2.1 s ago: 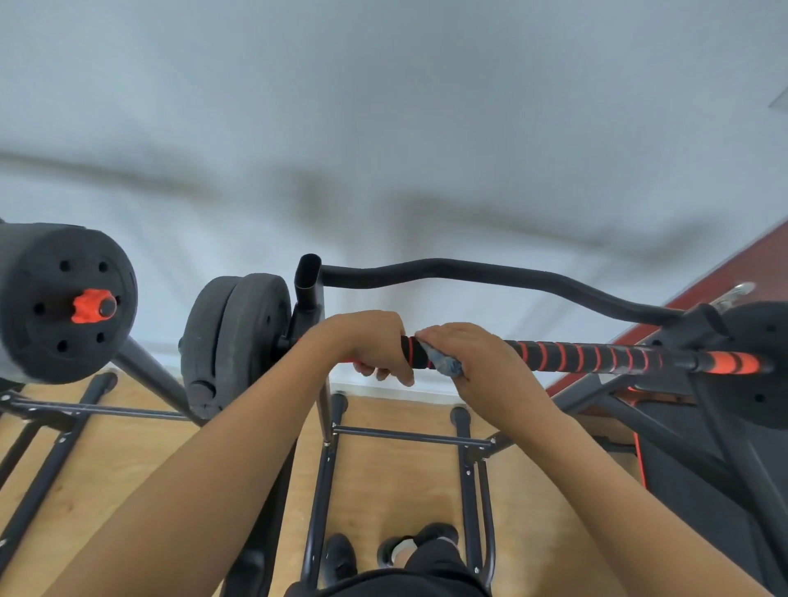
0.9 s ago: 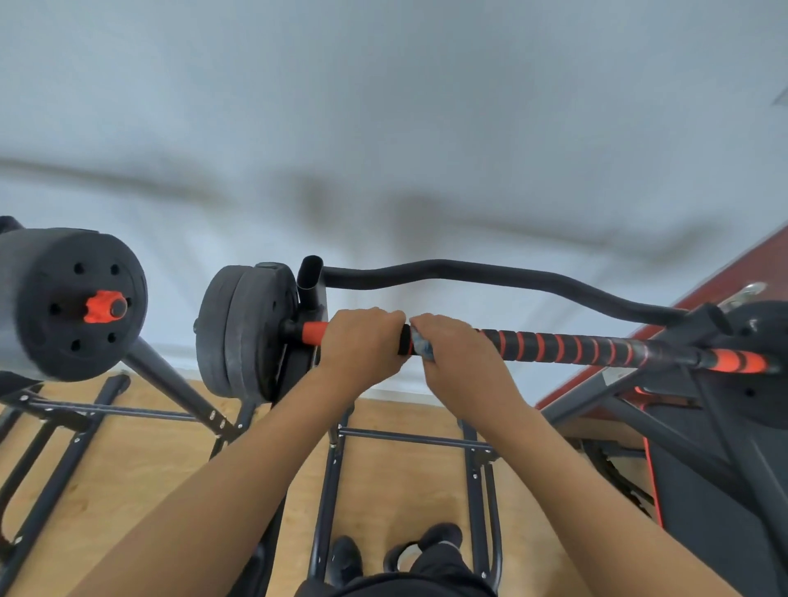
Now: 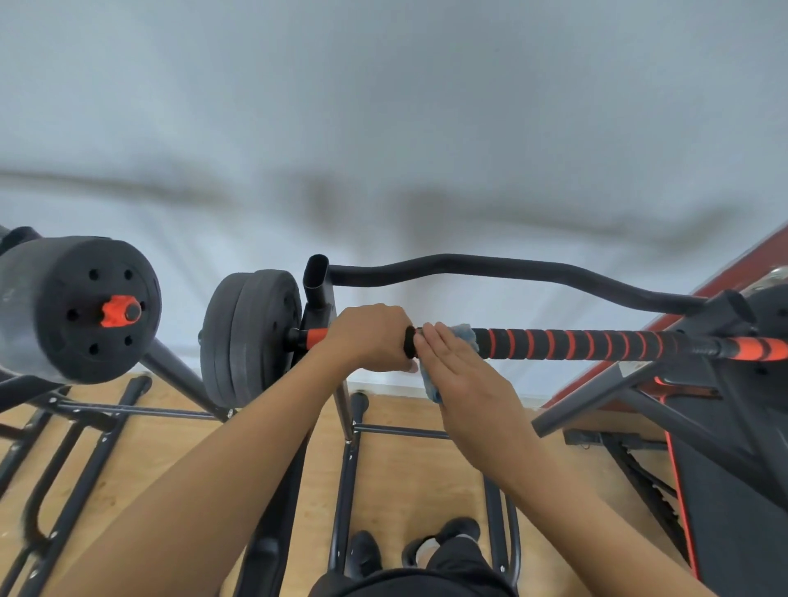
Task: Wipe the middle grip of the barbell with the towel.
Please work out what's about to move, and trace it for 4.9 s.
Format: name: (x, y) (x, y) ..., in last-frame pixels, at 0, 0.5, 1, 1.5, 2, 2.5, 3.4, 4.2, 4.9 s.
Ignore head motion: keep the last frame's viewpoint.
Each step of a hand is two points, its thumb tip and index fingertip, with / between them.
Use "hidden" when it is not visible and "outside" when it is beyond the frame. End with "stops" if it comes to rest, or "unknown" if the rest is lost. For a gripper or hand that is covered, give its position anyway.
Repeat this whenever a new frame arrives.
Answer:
small blue-gray towel: (448, 350) (483, 317) (463, 325) (464, 303) (462, 349) (454, 318) (465, 315) (463, 324) (459, 312)
barbell with black and orange grip: (507, 343) (502, 344) (506, 342) (516, 336) (525, 333) stops
left hand: (416, 354)/(395, 348) (420, 351)/(407, 328) (412, 338)/(409, 333) (427, 335)/(421, 330) (428, 340)/(413, 334) (431, 330)/(407, 327) (422, 348)/(411, 342) (427, 345)/(416, 335) (432, 346)/(420, 340)
right hand: (450, 394)/(425, 339) (475, 324)/(470, 304) (460, 331)/(456, 327) (457, 303)/(463, 314) (469, 355)/(454, 336) (450, 325)/(442, 302) (457, 326)/(455, 308) (459, 330)/(449, 319) (445, 320)/(457, 310)

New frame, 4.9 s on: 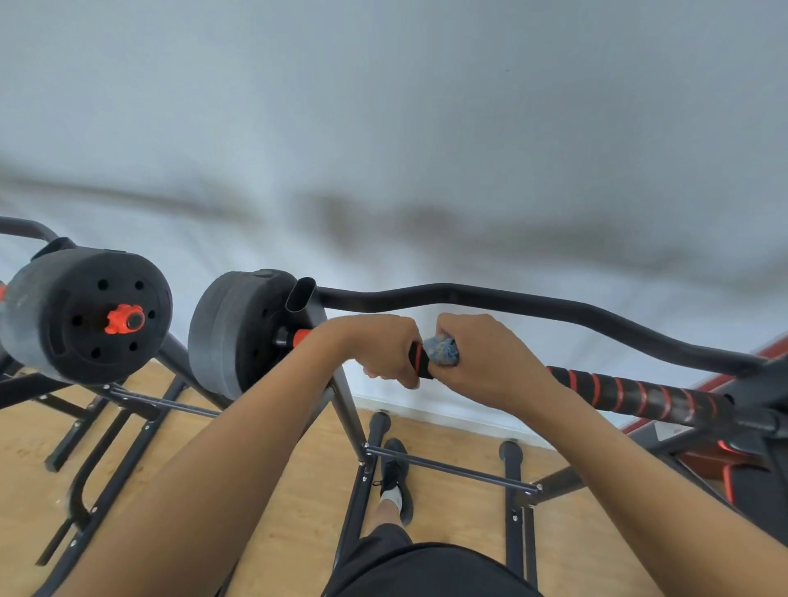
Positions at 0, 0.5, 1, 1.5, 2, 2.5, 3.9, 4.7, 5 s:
small blue-gray towel: (441, 350) (443, 346) (488, 343) (473, 340) (490, 322) (471, 370) (469, 359) (466, 397) (491, 339)
barbell with black and orange grip: (517, 377) (519, 376) (523, 376) (528, 379) (534, 379) (528, 378) (520, 377) (513, 375) (520, 375)
left hand: (415, 382)/(403, 374) (425, 352)/(414, 348) (427, 377)/(414, 363) (429, 364)/(423, 359) (442, 371)/(429, 357) (442, 380)/(432, 370) (441, 356)/(429, 357) stops
right hand: (424, 356)/(439, 346) (436, 349)/(445, 342) (470, 344)/(473, 340) (462, 343)/(481, 354) (478, 323)/(490, 332) (460, 376)/(466, 365) (457, 350)/(461, 350) (453, 398)/(454, 383) (468, 335)/(478, 341)

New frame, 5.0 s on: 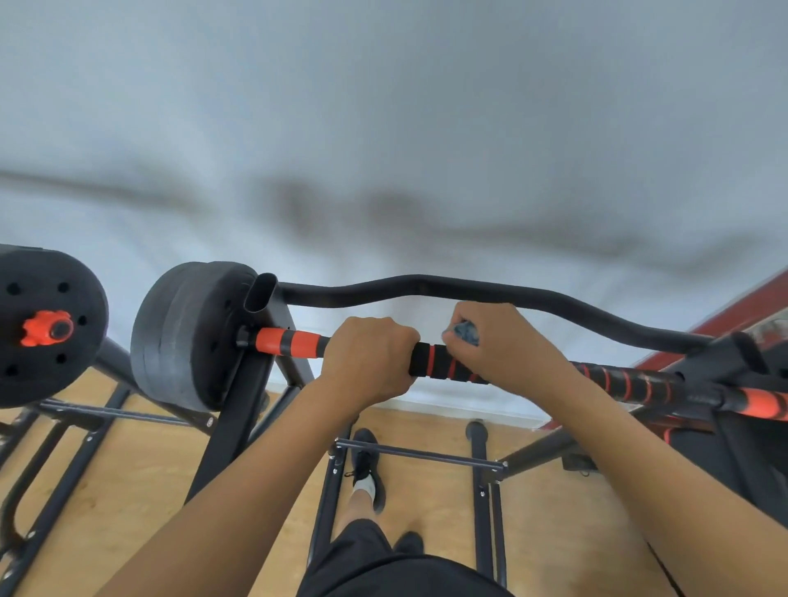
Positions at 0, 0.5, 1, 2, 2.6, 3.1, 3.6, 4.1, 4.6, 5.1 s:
small blue-gray towel: (467, 332) (489, 321) (451, 348) hidden (466, 358) (487, 352) (490, 412) (474, 346) (480, 354) (481, 375)
left hand: (414, 357)/(405, 350) (414, 359)/(406, 353) (432, 391)/(402, 371) (427, 397)/(413, 382) (418, 392)/(412, 379) (418, 391)/(408, 377) (431, 390)/(416, 371) (428, 357)/(423, 352) (442, 382)/(423, 357) (428, 378)/(422, 366)
right hand: (443, 330)/(454, 335) (464, 310)/(471, 319) (437, 348)/(443, 338) (468, 401)/(459, 376) (452, 354)/(462, 346) (464, 343)/(471, 344) (466, 402)/(470, 402) (458, 339)/(462, 346) (461, 354)/(463, 348) (469, 367)/(475, 369)

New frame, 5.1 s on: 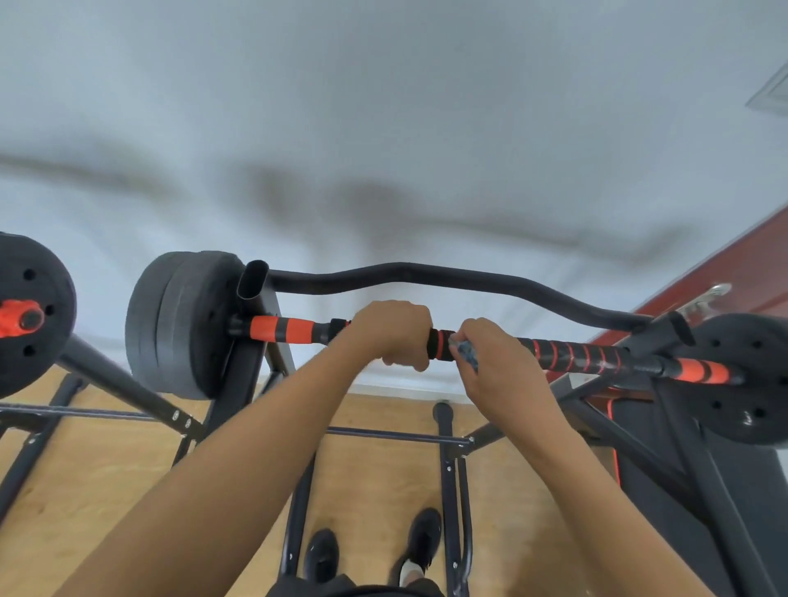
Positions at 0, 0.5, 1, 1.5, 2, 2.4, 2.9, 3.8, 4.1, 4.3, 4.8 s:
small blue-gray towel: (467, 353) (479, 319) (462, 365) (463, 351) (467, 331) (494, 330) (466, 353) (495, 320) (473, 324) (476, 337) (470, 325)
left hand: (415, 359)/(409, 348) (383, 351)/(376, 328) (415, 334)/(410, 330) (417, 342)/(412, 338) (414, 344)/(414, 336) (416, 347)/(416, 333) (419, 361)/(413, 350) (423, 345)/(417, 337) (426, 337)/(416, 334) (421, 357)/(415, 348) (436, 335)/(423, 338)
right hand: (456, 346)/(461, 348) (460, 312)/(463, 312) (452, 360)/(450, 357) (451, 345)/(454, 342) (459, 328)/(461, 329) (473, 318)/(483, 321) (454, 346)/(455, 347) (477, 313)/(484, 316) (463, 319)/(472, 330) (467, 337)/(469, 336) (468, 323)/(469, 325)

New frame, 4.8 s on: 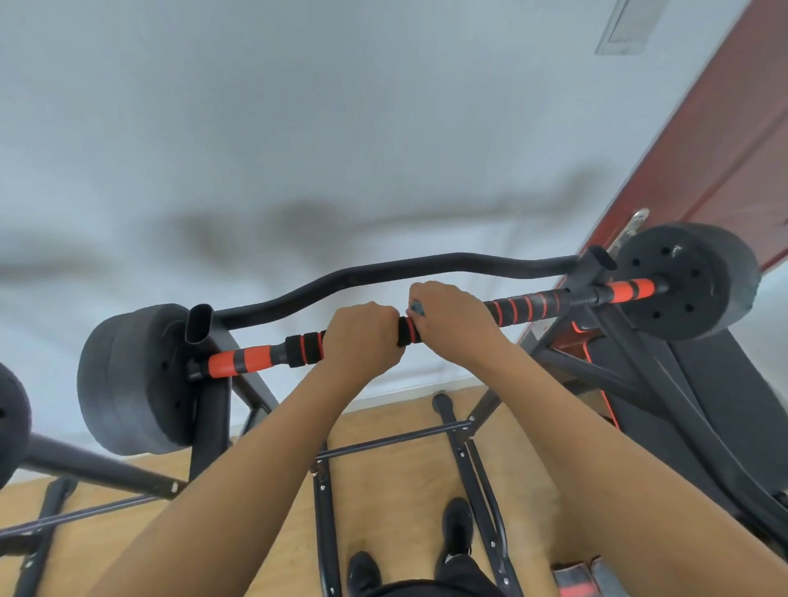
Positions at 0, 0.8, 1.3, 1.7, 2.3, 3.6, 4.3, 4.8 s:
small blue-gray towel: (417, 308) (425, 303) (464, 328) (435, 310) (441, 310) (423, 343) (473, 316) (454, 307)
left hand: (392, 327)/(380, 332) (388, 331)/(380, 333) (404, 344)/(390, 325) (396, 333)/(387, 331) (398, 347)/(392, 331) (397, 343)/(386, 340) (402, 350)/(393, 335) (403, 354)/(397, 344)
right hand: (415, 306)/(418, 308) (420, 301)/(427, 307) (442, 321)/(447, 318) (431, 310)/(434, 306) (428, 305)/(435, 303) (424, 343)/(421, 339) (465, 298)/(470, 289) (443, 311)/(438, 288)

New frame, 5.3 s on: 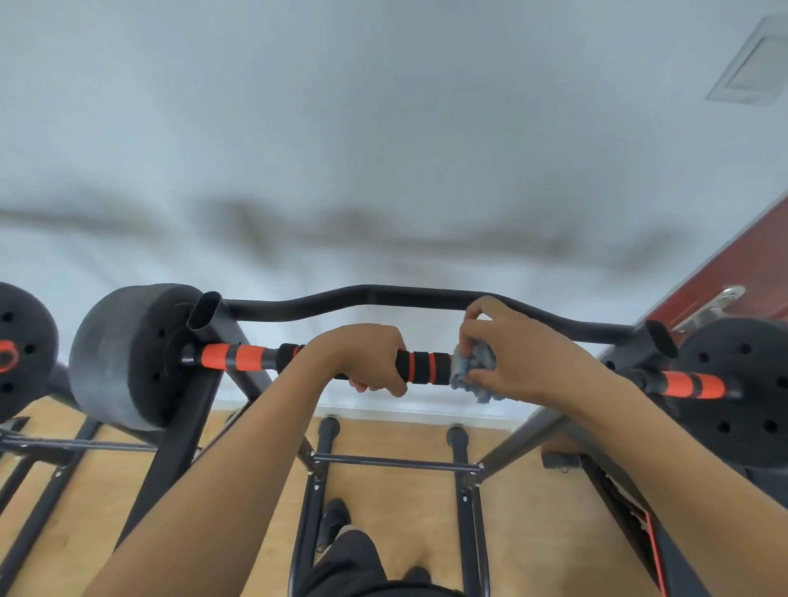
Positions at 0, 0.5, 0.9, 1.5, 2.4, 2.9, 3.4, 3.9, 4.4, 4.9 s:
small blue-gray towel: (474, 369) (456, 364) (444, 379) (428, 375) (463, 376) (450, 351) (459, 356) (455, 376) (450, 355) (456, 364)
left hand: (399, 386)/(397, 372) (404, 385)/(396, 373) (417, 373)/(394, 357) (391, 382)/(384, 378) (403, 380)/(398, 372) (399, 379)/(396, 373) (404, 381)/(399, 370) (426, 405)/(405, 392) (431, 379)/(393, 366) (428, 388)/(398, 359)
right hand: (465, 371)/(473, 361) (434, 354)/(429, 351) (430, 371)/(442, 378) (415, 370)/(421, 372) (454, 364)/(455, 365) (435, 349)/(441, 351) (441, 339)/(451, 347) (437, 368)/(442, 369) (436, 349)/(442, 351) (438, 355)/(446, 358)

